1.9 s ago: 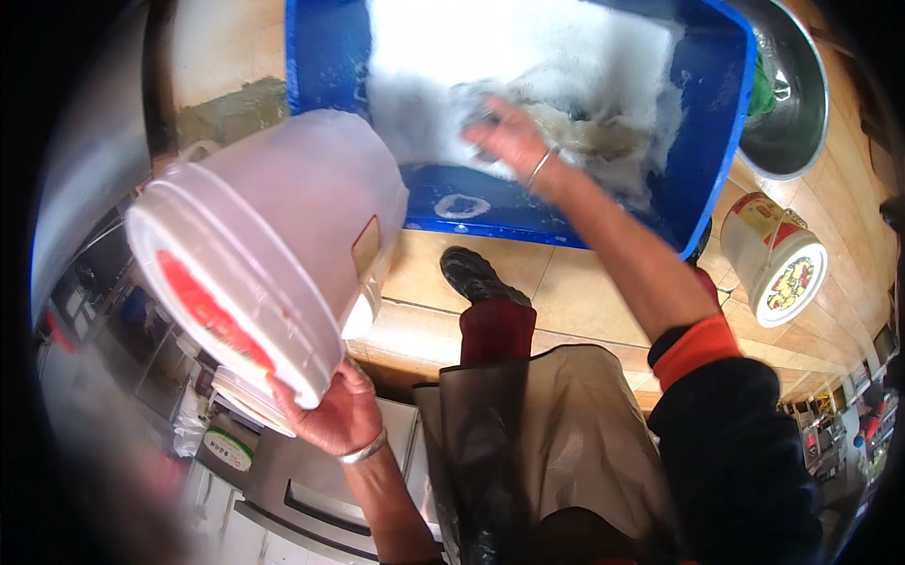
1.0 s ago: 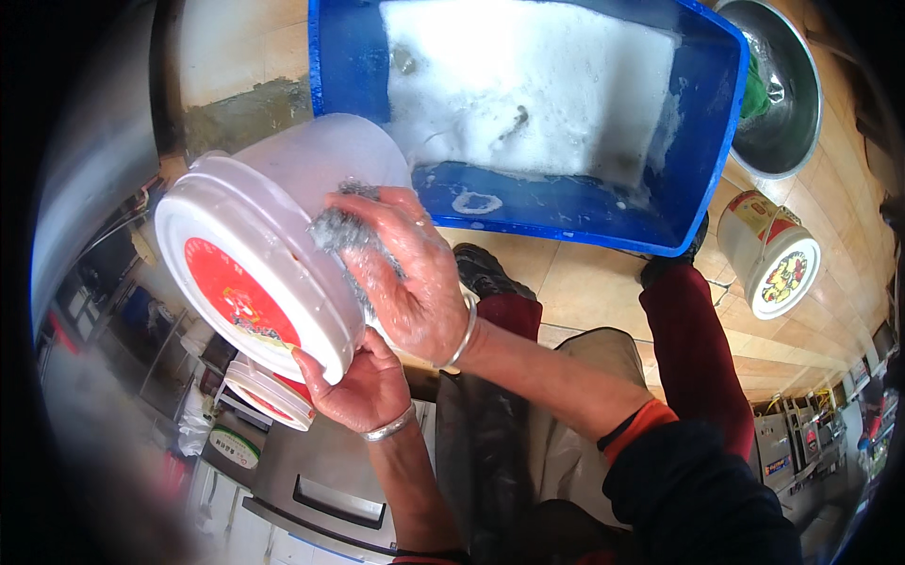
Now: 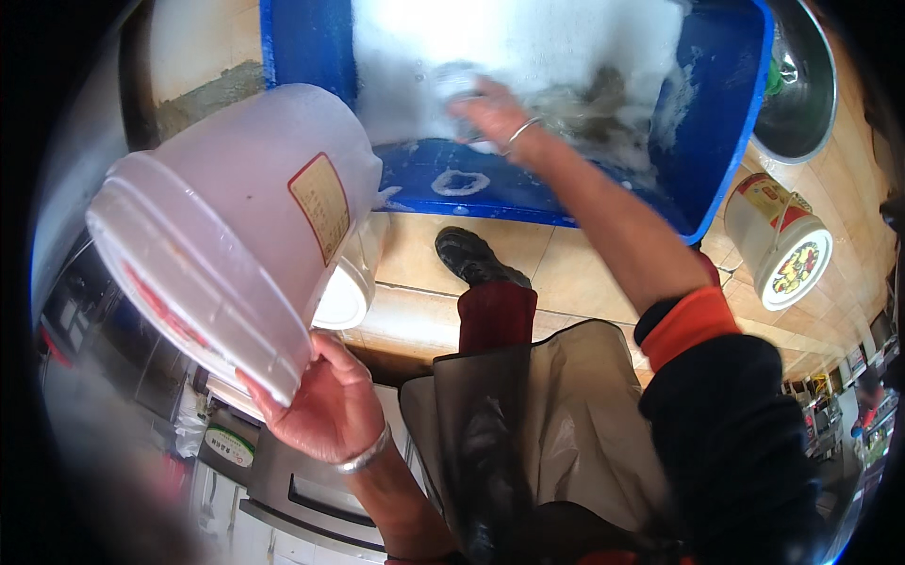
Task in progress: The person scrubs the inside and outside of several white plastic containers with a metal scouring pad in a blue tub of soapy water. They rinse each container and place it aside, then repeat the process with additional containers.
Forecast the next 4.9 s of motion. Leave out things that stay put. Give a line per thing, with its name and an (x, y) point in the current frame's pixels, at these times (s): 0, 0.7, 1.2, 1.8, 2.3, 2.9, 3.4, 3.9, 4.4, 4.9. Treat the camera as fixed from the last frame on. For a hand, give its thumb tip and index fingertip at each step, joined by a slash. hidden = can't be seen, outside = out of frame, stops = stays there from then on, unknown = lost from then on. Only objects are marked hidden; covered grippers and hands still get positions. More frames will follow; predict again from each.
translucent plastic bucket with red-labelled lid: (238, 233) (203, 274) (231, 262) (240, 236) (233, 241) (236, 236) (242, 228) (226, 246) (230, 243) (205, 260)
metal scouring pad: (460, 96) (281, 200) (196, 116) (639, 67) (281, 187) (303, 193) (615, 72) (259, 209) (163, 154) (272, 157)
left hand: (247, 374)/(255, 323) (258, 349)/(280, 302) (187, 302)/(214, 268) (198, 343)/(212, 310) (233, 367)/(248, 321) (240, 369)/(256, 322) (245, 371)/(256, 327) (255, 361)/(274, 308) (251, 352)/(280, 300) (227, 358)/(259, 314)
right hand: (450, 119)/(449, 108) (249, 278)/(303, 139) (195, 227)/(207, 109) (595, 79)/(611, 66) (252, 224)/(240, 166) (278, 225)/(270, 179) (590, 91)/(598, 79) (287, 239)/(241, 114) (164, 219)/(152, 129) (251, 249)/(238, 112)

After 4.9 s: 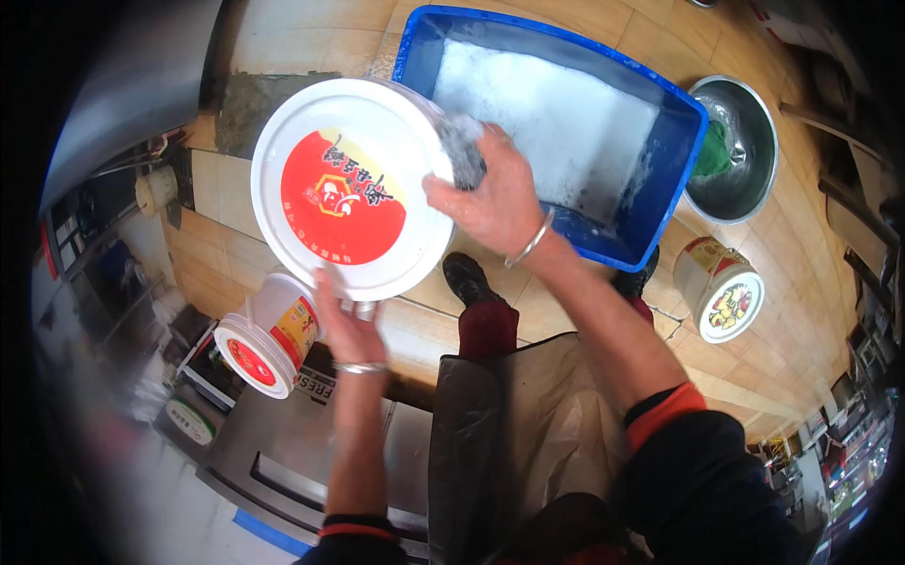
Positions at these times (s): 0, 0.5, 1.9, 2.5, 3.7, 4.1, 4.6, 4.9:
translucent plastic bucket with red-labelled lid: (353, 188) (343, 184) (350, 189) (363, 168) (341, 179) (335, 178) (344, 179) (353, 183)
metal scouring pad: (461, 150) (456, 188) (475, 145) (473, 153) (491, 73) (601, 168) (479, 131) (473, 160)
left hand: (319, 266)/(331, 257) (294, 257)/(311, 238) (328, 280)/(329, 256) (342, 259)/(361, 229) (272, 230)/(287, 217) (291, 266)/(289, 249) (311, 262)/(321, 240) (319, 263)/(327, 247)
right hand: (433, 182)/(446, 123) (447, 191)/(466, 154) (469, 135)/(477, 142) (464, 168)/(461, 136) (484, 105)/(493, 83) (570, 185)/(575, 178) (467, 134)/(464, 112) (472, 159)/(485, 162)

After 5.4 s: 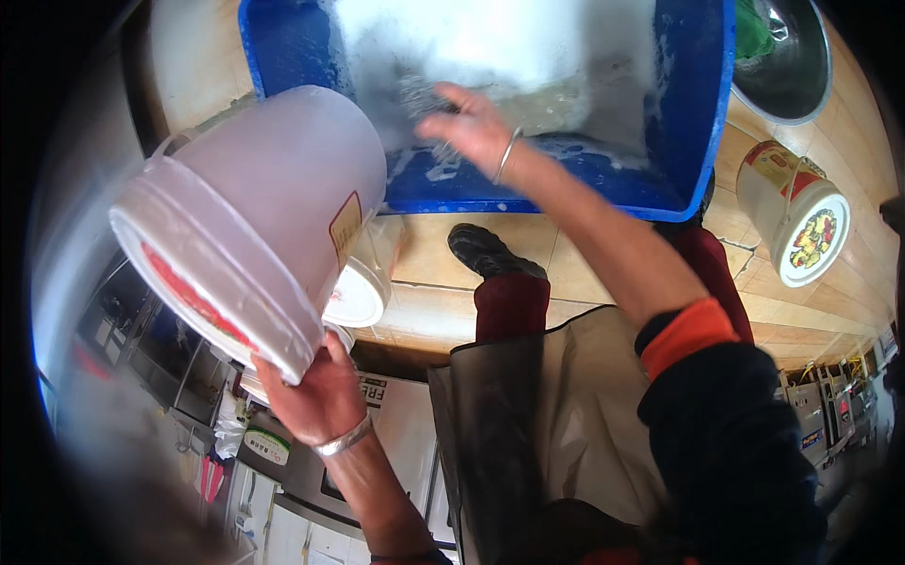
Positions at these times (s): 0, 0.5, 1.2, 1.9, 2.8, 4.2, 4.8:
translucent plastic bucket with red-labelled lid: (252, 226) (247, 228) (233, 238) (251, 221) (272, 262) (421, 370) (421, 370)
metal scouring pad: (424, 102) (400, 100) (297, 87) (603, 71) (605, 83) (550, 159) (718, 339)
left hand: (260, 348)/(267, 317) (257, 346)/(266, 309) (265, 341)/(283, 297) (257, 347)/(266, 295) (282, 367)/(294, 334) (463, 341)/(474, 326) (462, 332)/(459, 315)
right hand: (419, 128)/(426, 98) (402, 116)/(414, 109) (288, 132)/(280, 112) (569, 87)/(591, 71) (580, 93)/(596, 63) (531, 165)/(539, 123) (718, 327)/(722, 321)

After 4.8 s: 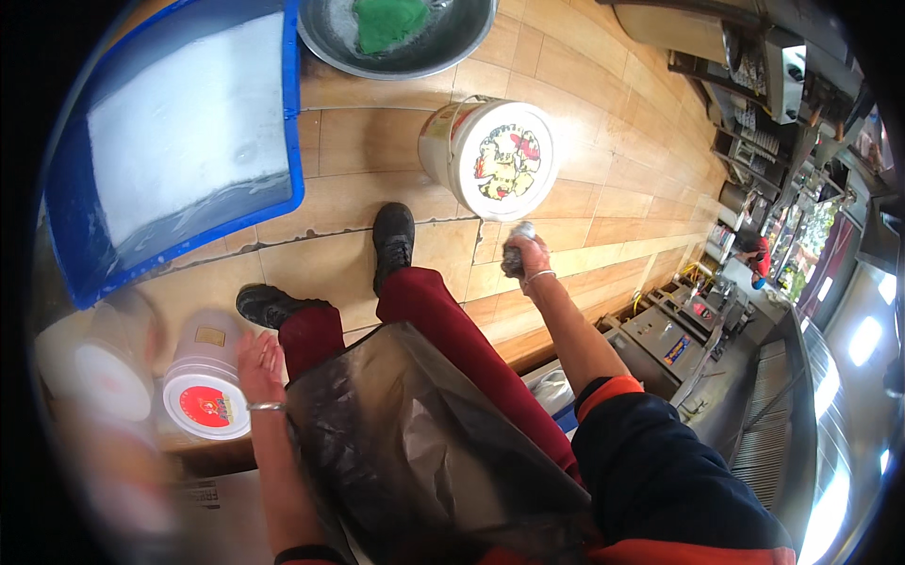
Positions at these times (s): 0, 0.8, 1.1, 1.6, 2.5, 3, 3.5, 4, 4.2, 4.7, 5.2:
metal scouring pad: (518, 249) (544, 202) (562, 251) (676, 202) (352, 20) (364, 24) (371, 49) outside outside outside (210, 12)
white bucket with torn yellow lid label: (489, 157) (465, 169) (446, 216) (447, 179) (239, 52) (237, 75) (232, 53) (237, 62) (239, 63) (244, 48) (255, 36)
left hand: (254, 341)/(250, 332) (413, 200)/(394, 183) (374, 275)/(353, 250) (312, 356)/(245, 312) (189, 92)/(178, 107) (173, 109)/(157, 132) (236, 58)/(214, 24) (147, 97)/(122, 116) (160, 83)/(160, 91) (166, 89)/(171, 86) (183, 86)/(181, 84)
right hand: (511, 236)/(512, 233) (523, 192)/(520, 188) (535, 244)/(532, 234) (632, 207)/(630, 167) (321, 26)/(328, 31) (348, 30)/(377, 5) (351, 62)/(359, 46) outside (244, 2)/outside outside (210, 32)/(208, 13)

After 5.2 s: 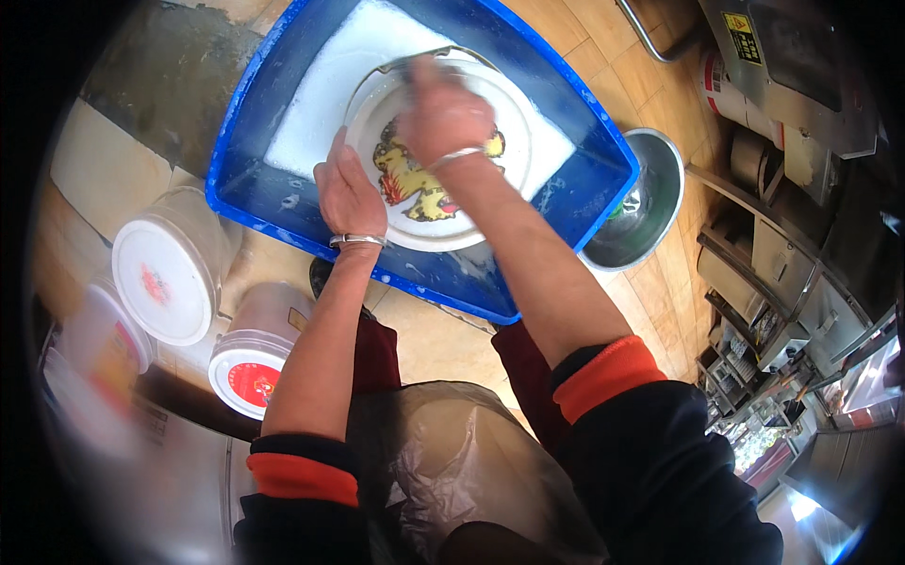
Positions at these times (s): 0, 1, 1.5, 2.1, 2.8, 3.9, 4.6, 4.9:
metal scouring pad: (421, 82) (501, 164) (536, 150) (489, 109) (386, 74) (412, 215) (423, 234) (486, 234)
white bucket with torn yellow lid label: (438, 153) (398, 142) (419, 142) (430, 166) (431, 171) (436, 167) (443, 159) (440, 160)
left hand: (348, 149)/(344, 129) (314, 164)/(298, 165) (387, 59)/(377, 45) (355, 131)/(341, 113) (353, 145)/(335, 129) (357, 138)/(341, 128) stops
right hand: (407, 109)/(418, 82) (482, 187)/(480, 162) (522, 170)/(551, 144) (481, 135)/(488, 96) (401, 108)/(401, 91) (410, 248)/(402, 238) (420, 257)/(435, 236) (488, 246)/(490, 228)

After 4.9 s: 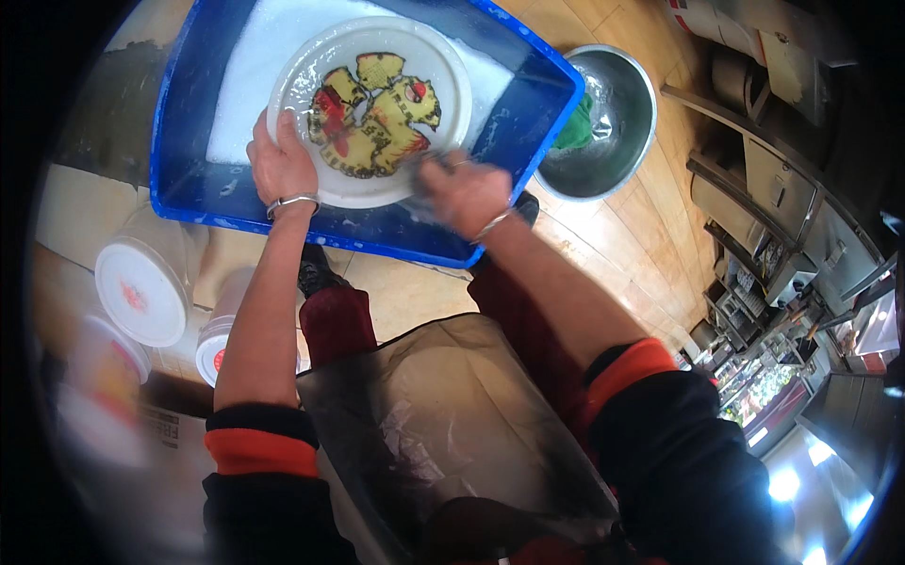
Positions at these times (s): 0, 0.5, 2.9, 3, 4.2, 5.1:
metal scouring pad: (430, 178) (480, 104) (443, 115) (433, 116) (388, 130) (402, 157)
white bucket with torn yellow lid label: (371, 113) (342, 121) (298, 124) (290, 123) (263, 116) (280, 101)
left hand: (286, 113)/(269, 109) (259, 148)/(239, 139) (220, 96)/(212, 92) (213, 100)/(204, 98) (186, 122)/(182, 137) (214, 165)/(219, 183)
right hand: (435, 190)/(432, 171) (461, 117)/(467, 98) (423, 115)/(437, 94) (413, 128)/(425, 107) (366, 117)/(375, 108) (395, 152)/(411, 142)

